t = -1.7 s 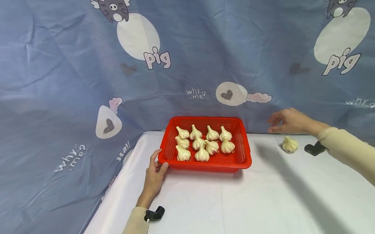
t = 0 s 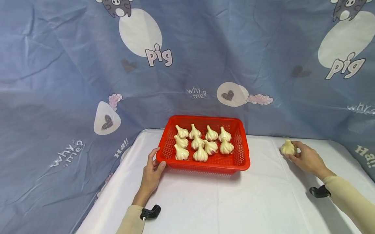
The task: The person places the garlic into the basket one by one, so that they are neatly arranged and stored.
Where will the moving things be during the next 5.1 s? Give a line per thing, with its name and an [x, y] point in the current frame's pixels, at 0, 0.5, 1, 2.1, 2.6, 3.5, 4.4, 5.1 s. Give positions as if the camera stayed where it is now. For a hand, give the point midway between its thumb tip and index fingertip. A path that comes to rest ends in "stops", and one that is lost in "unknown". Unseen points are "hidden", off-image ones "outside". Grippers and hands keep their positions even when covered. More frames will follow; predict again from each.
white garlic bulb: [288, 149] [288, 149] [289, 149] [282, 132] [265, 127] [236, 131] [220, 148] [217, 156]
right hand: [284, 149] [285, 149] [285, 150] [277, 135] [261, 130] [232, 133] [216, 149] [214, 158]

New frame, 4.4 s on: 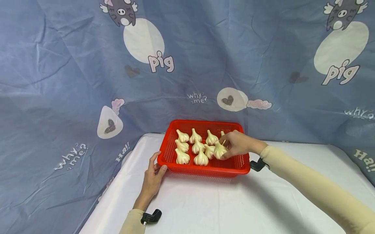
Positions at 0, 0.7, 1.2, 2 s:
white garlic bulb: [220, 151] [217, 160] [215, 161] [215, 162]
right hand: [217, 152] [214, 161] stops

